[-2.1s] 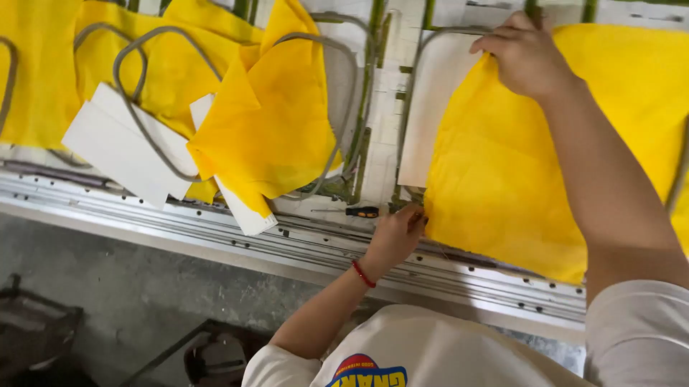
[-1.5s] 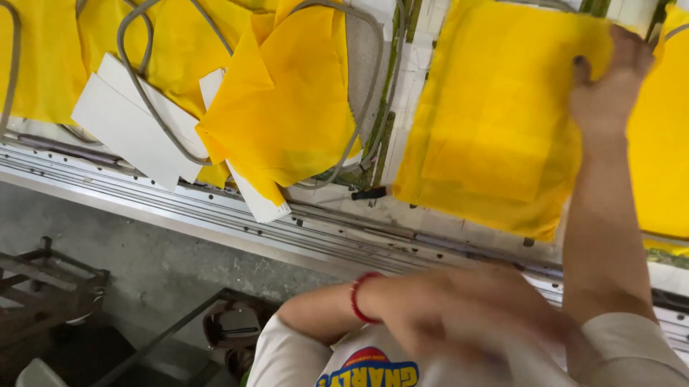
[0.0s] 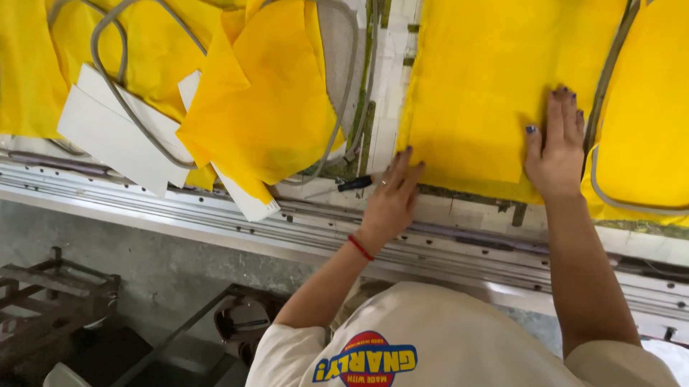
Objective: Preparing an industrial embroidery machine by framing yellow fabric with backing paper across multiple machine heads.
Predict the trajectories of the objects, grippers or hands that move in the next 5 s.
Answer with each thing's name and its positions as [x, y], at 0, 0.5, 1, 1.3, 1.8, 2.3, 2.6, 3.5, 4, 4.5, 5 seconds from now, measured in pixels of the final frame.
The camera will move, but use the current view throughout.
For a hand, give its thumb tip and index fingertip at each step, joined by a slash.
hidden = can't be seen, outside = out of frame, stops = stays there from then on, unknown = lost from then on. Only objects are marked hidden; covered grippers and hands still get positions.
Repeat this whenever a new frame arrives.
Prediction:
gray embroidery hoop: [291, 89] [291, 87] [183, 92] outside [77, 153] [496, 104] [483, 97] [474, 103] [473, 106] [468, 101] [460, 92]
crumpled yellow fabric piece: [261, 95] [261, 95] [259, 83] [181, 88] [258, 50] stops
left hand: [417, 187]/[426, 165] [327, 178]/[319, 166] [122, 187]/[138, 177] [60, 255]/[59, 241] [198, 276]/[202, 261] [413, 193]/[406, 168] [416, 171]/[406, 147] [394, 157]/[388, 127] [407, 167]/[406, 140] [421, 191]/[411, 135] [415, 178]/[404, 120]
right hand: [534, 126]/[551, 93] [440, 223]/[430, 208] [443, 225]/[428, 215] [436, 223]/[424, 212] [458, 214]/[442, 198] [547, 159]/[576, 129] [543, 136]/[559, 104] [507, 194]/[539, 159] [496, 209]/[531, 161] [493, 208]/[545, 151] [492, 190]/[532, 141]

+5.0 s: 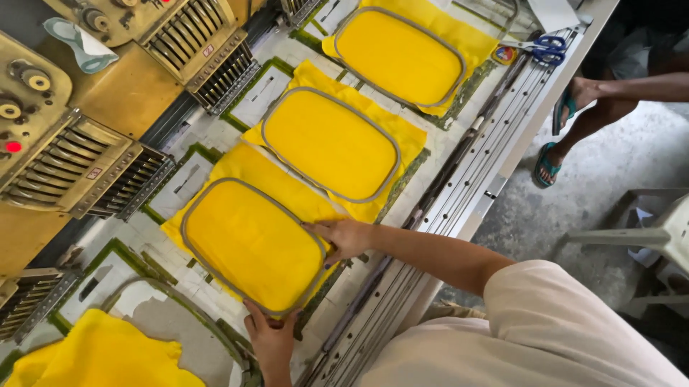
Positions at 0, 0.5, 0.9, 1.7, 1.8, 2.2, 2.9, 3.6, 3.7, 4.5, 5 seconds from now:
yellow fabric piece: [255, 234] [255, 234] [255, 234] [255, 234] [255, 234] [255, 234] [255, 234] [260, 219] [260, 219] [255, 232] [252, 236]
gray embroidery hoop: [253, 246] [252, 243] [255, 246] [251, 239] [251, 237] [250, 236] [259, 237] [243, 232] [245, 234] [246, 244] [246, 244]
left hand: [294, 311]/[243, 299] [260, 304]/[230, 304] [251, 300]/[230, 292] [253, 277]/[220, 288] [253, 276]/[220, 286] [260, 289]/[222, 288] [298, 301]/[297, 300] [254, 298]/[255, 303] [254, 299]/[257, 302] [265, 310]/[251, 314] [253, 321]/[246, 318]
right hand: [323, 265]/[301, 225] [303, 237]/[298, 209] [299, 229]/[286, 208] [272, 250]/[276, 210] [269, 250]/[275, 209] [287, 239]/[276, 213] [326, 277]/[323, 272] [316, 269]/[308, 268] [318, 270]/[313, 270] [340, 261]/[321, 248] [332, 263]/[329, 257]

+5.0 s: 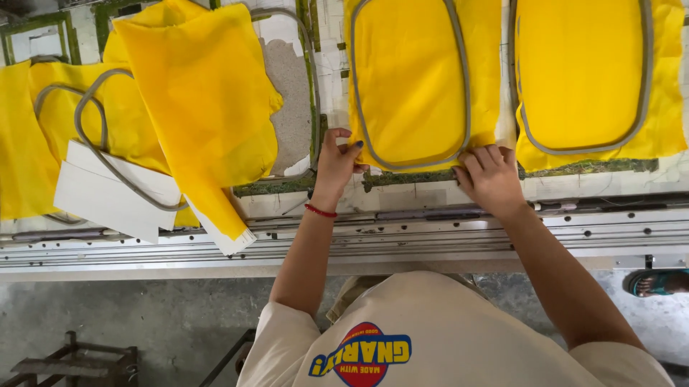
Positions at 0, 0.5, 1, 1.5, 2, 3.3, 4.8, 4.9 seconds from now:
left hand: [357, 144]/[352, 136] [342, 105]/[334, 91] [342, 40]/[343, 32] [335, 42]/[338, 35] [345, 83]/[341, 69] [342, 69]/[341, 58] [357, 72]/[356, 39] [358, 71]/[356, 44]
right hand: [456, 166]/[462, 160] [479, 119]/[480, 108] [469, 106]/[469, 76] [470, 87]/[474, 63] [489, 101]/[476, 76] [453, 73]/[463, 41] [461, 50]/[457, 23] [460, 47]/[458, 23]

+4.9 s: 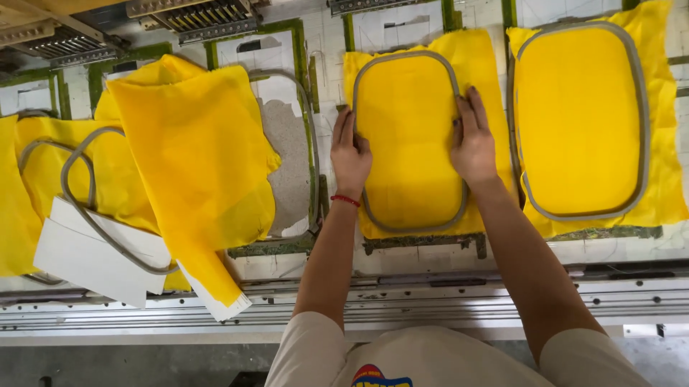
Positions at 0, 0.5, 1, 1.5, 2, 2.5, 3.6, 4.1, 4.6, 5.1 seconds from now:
left hand: [357, 137]/[355, 112] [366, 142]/[360, 123] [360, 158]/[360, 144] [374, 180]/[369, 163] [385, 228]/[391, 231] [366, 201]/[353, 197] [365, 182]/[358, 187] [360, 169]/[356, 179] [353, 122]/[344, 126] [354, 107]/[346, 121]
right hand: [461, 120]/[458, 98] [435, 142]/[461, 116] [446, 150]/[461, 141] [435, 187]/[441, 161] [455, 232]/[448, 232] stops

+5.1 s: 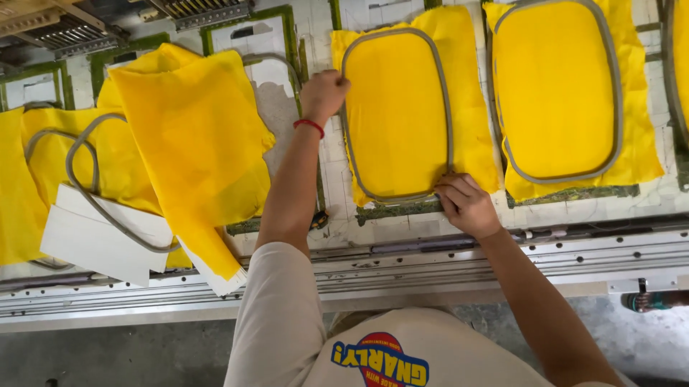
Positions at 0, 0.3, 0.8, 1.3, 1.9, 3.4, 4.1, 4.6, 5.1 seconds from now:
yellow fabric piece: [415, 109] [415, 110] [412, 110] [403, 113] [400, 112] [413, 106] stops
gray embroidery hoop: [396, 114] [397, 115] [395, 115] [406, 118] [414, 120] [397, 116] stops
left hand: [344, 82]/[337, 96] [344, 88]/[335, 102] [337, 88]/[335, 101] [340, 134]/[333, 146] [341, 136]/[341, 143] [346, 96]/[336, 109] [346, 121]/[340, 130] [345, 112]/[337, 122] [340, 108]/[340, 117]

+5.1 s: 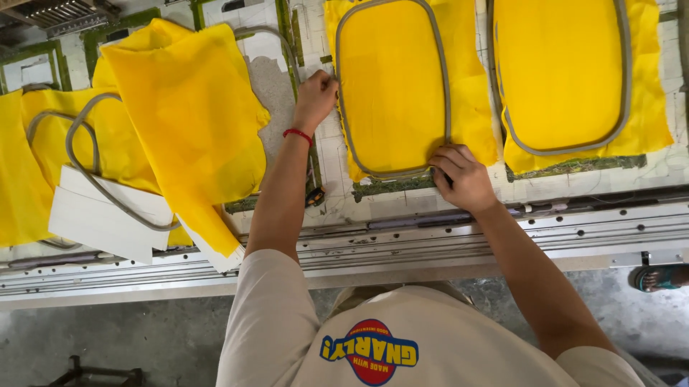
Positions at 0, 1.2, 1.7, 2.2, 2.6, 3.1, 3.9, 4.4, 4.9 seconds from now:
left hand: [334, 81]/[334, 91] [334, 85]/[330, 96] [342, 83]/[338, 95] [345, 77]/[332, 90] [343, 92]/[338, 101] [344, 72]/[330, 90] [339, 64]/[332, 77] [348, 53]/[341, 49] [344, 31]/[333, 43]

